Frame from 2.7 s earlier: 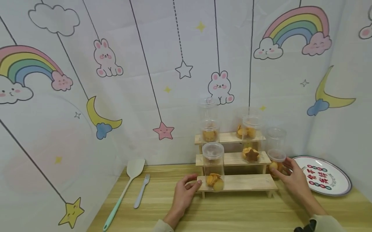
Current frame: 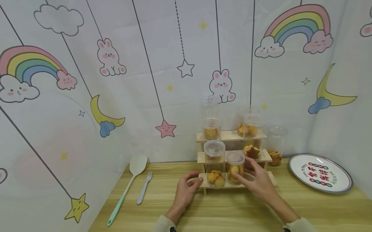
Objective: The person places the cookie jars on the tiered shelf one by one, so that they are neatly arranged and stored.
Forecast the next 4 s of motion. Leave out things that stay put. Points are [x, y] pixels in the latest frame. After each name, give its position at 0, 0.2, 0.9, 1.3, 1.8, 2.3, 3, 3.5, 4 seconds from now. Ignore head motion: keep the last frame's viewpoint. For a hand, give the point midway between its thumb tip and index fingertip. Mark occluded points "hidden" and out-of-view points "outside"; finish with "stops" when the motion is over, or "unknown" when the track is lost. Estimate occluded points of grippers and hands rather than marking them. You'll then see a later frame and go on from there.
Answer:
tall clear jar of flat cookies: [276, 146] [276, 146] [276, 146] [276, 146] [275, 146] [275, 146] [282, 145] [282, 154] [262, 161]
right hand: [233, 165] [233, 165] [268, 150] [279, 138] [272, 137] [272, 139] [278, 141] [278, 147] [259, 155]

